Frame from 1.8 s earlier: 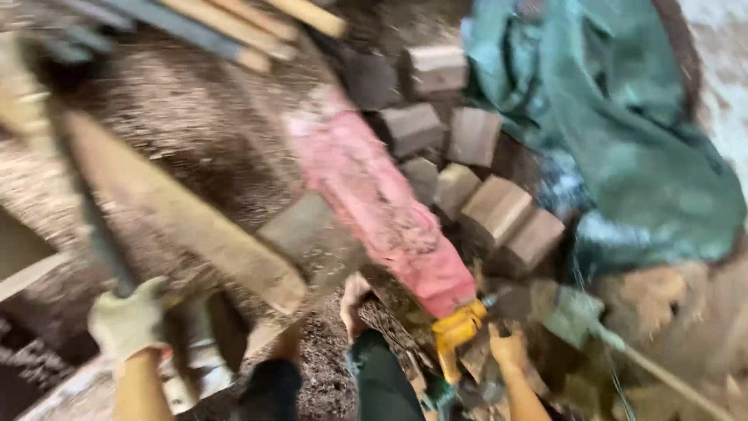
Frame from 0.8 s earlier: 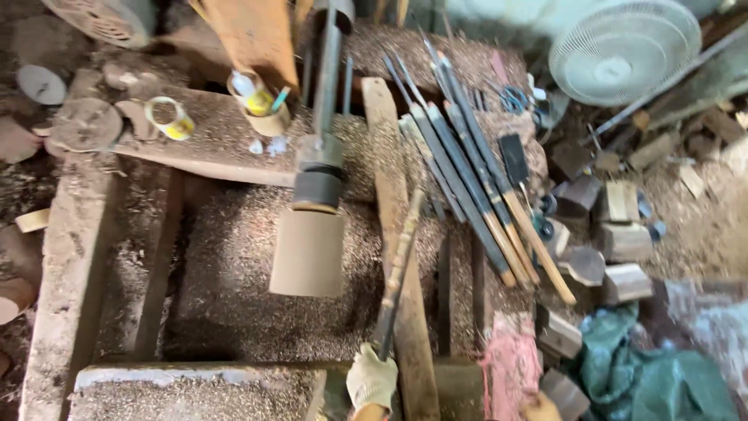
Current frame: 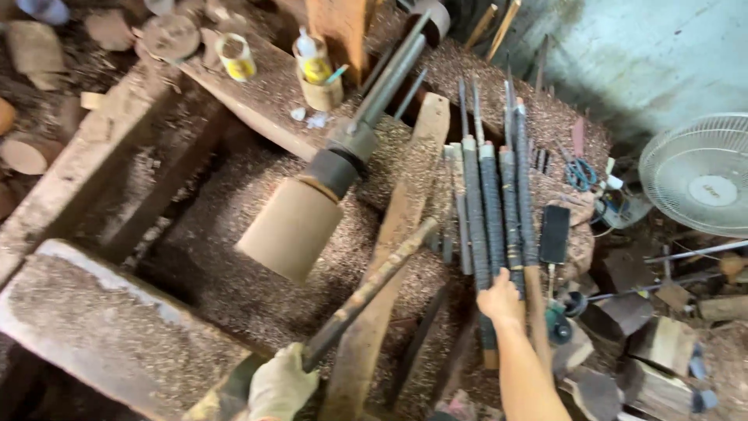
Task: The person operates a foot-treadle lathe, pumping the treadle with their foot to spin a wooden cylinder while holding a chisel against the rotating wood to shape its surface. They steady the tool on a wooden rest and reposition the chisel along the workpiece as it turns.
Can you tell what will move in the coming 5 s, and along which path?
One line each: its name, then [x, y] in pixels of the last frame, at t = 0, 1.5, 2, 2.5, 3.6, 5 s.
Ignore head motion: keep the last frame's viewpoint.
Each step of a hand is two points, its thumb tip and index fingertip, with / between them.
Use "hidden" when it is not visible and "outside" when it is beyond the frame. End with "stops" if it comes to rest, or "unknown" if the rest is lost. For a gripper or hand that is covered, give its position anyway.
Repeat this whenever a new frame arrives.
wooden tool rest bar with holes: [323, 341] [300, 347] stops
long chisel with dark green wrapped handle: [494, 220] [442, 356] [405, 337] [390, 349] [391, 343] [385, 341]
left hand: [313, 373]/[300, 356] [319, 347]/[308, 314] [327, 295]/[337, 261] [332, 307]/[327, 292] [327, 314]/[325, 306] [322, 313]/[318, 307]
right hand: [485, 291]/[505, 269] [493, 404]/[478, 383] unknown

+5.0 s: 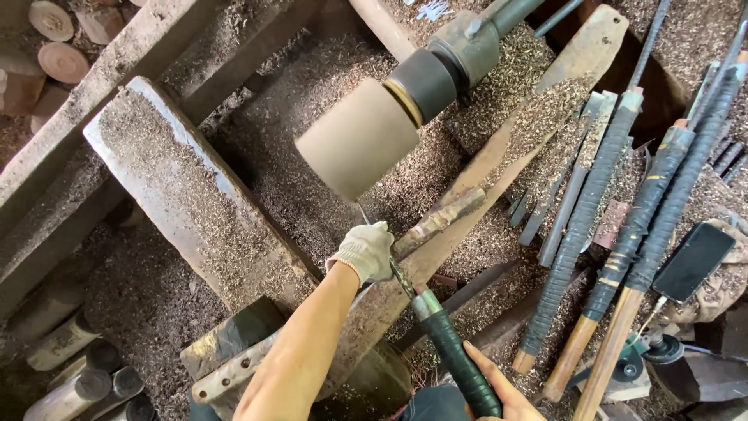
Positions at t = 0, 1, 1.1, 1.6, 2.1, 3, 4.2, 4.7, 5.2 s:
wooden tool rest bar with holes: [346, 288] [328, 279] [333, 279] [331, 287] stops
long chisel with dark green wrapped handle: [432, 318] [418, 325] [421, 325] [426, 327] [440, 319] [426, 329] [442, 322] [433, 325] [429, 331]
left hand: [377, 263]/[376, 254] [370, 258]/[382, 239] [374, 259]/[382, 244] [374, 267]/[375, 250] [375, 265]/[379, 252] [377, 270]/[377, 252] [378, 273]/[381, 257] [374, 270]/[373, 258] [377, 269]/[378, 253]
right hand: [479, 416]/[467, 346] outside/[446, 357] [429, 418]/[449, 358] [457, 401]/[460, 358] [476, 399]/[474, 343] [452, 408]/[460, 365] [486, 393]/[475, 354] [461, 404]/[464, 354] [465, 403]/[460, 370]

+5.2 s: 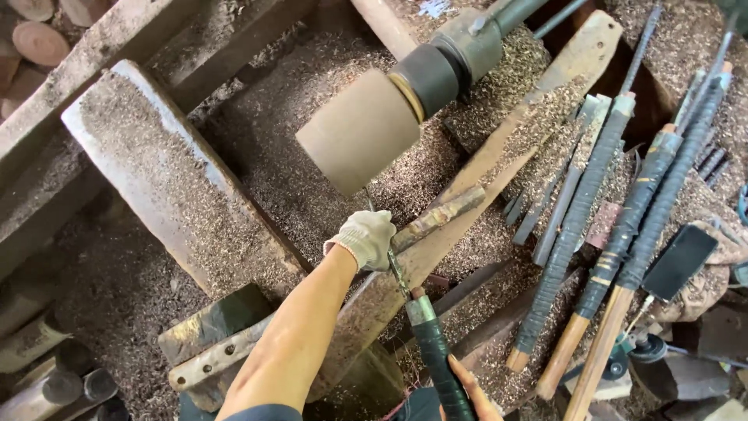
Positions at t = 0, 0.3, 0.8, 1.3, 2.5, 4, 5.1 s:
long chisel with dark green wrapped handle: [425, 323] [428, 321] [439, 312] [430, 317] [441, 312] [439, 314] hidden
left hand: [376, 260]/[376, 245] [376, 262]/[377, 244] [378, 260]/[377, 246] [372, 257]/[375, 241] [378, 260]/[373, 243] [375, 264]/[373, 247] [355, 171]/[313, 123]
right hand: [459, 394]/[453, 361] [471, 386]/[461, 357] [483, 388]/[473, 345] [457, 397]/[459, 355] [487, 376]/[473, 343] [497, 368]/[477, 349] unknown

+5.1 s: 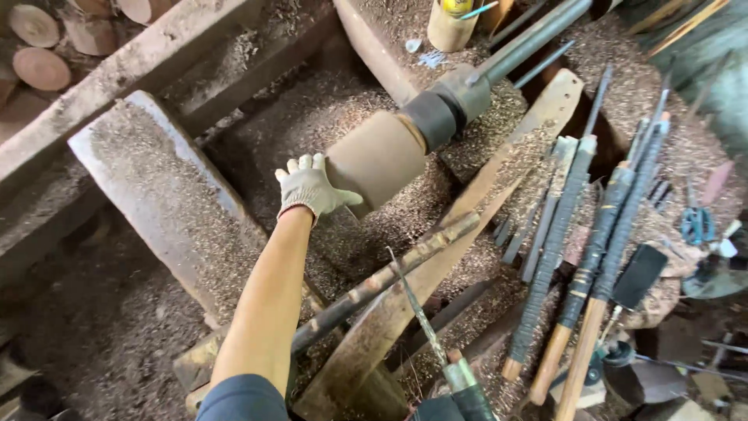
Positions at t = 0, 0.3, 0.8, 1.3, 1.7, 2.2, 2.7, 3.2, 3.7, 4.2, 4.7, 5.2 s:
wooden tool rest bar with holes: [339, 310] [339, 310] [357, 305] [367, 300] [366, 293] [365, 291] [369, 289] [370, 289] [371, 291] [369, 294] [374, 295] [375, 298]
long chisel with dark green wrapped handle: hidden hidden hidden hidden [474, 337] [450, 332] [461, 321] [459, 325] [443, 331] [451, 330] [460, 325] [459, 327]
wooden cylinder workpiece: [372, 161] [375, 158] [387, 159] stops
left hand: [360, 202]/[317, 154] [363, 213]/[325, 162] [408, 292]/[386, 262] [395, 301]/[379, 266] [417, 264]/[435, 235] [406, 266]/[404, 245] [404, 264]/[400, 253] [407, 268]/[404, 256] [403, 265]/[403, 251] [402, 267]/[403, 253] [407, 270]/[404, 259] [409, 269]/[405, 258]

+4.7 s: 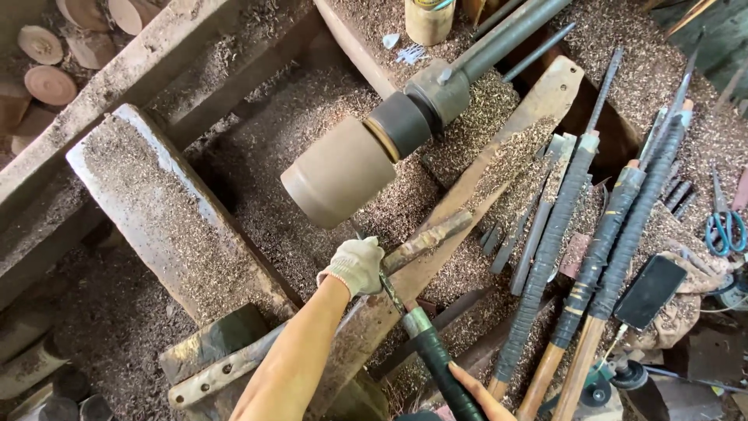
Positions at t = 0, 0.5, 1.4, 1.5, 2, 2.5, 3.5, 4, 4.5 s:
right hand: [461, 406]/[453, 369] [449, 415]/[449, 370] outside/[438, 378] outside/[439, 375] outside/[456, 370] outside/[449, 372] outside/[453, 378] outside/[465, 363] outside/[446, 374]

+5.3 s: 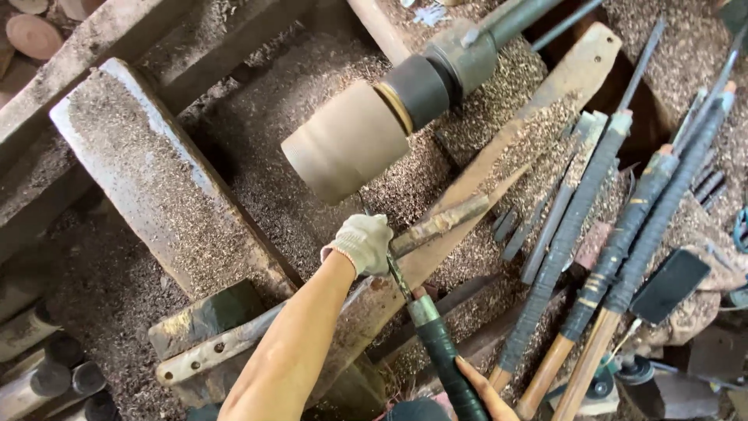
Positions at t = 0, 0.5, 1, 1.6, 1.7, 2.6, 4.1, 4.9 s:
wooden tool rest bar with holes: [327, 284] [329, 283] [326, 276] [321, 265] [325, 266] [319, 264] [325, 265] [318, 279]
long chisel with dark green wrapped handle: [428, 322] [443, 310] [439, 329] [438, 299] [439, 301] [408, 317] [415, 320] [400, 334]
left hand: [376, 266]/[372, 250] [380, 265]/[370, 249] [388, 250]/[403, 218] [372, 244]/[375, 230] [373, 243]/[376, 230] [369, 245]/[380, 230] [376, 245]/[379, 229] [370, 247]/[385, 217]
right hand: [468, 398]/[460, 365] [494, 392]/[481, 337] unknown

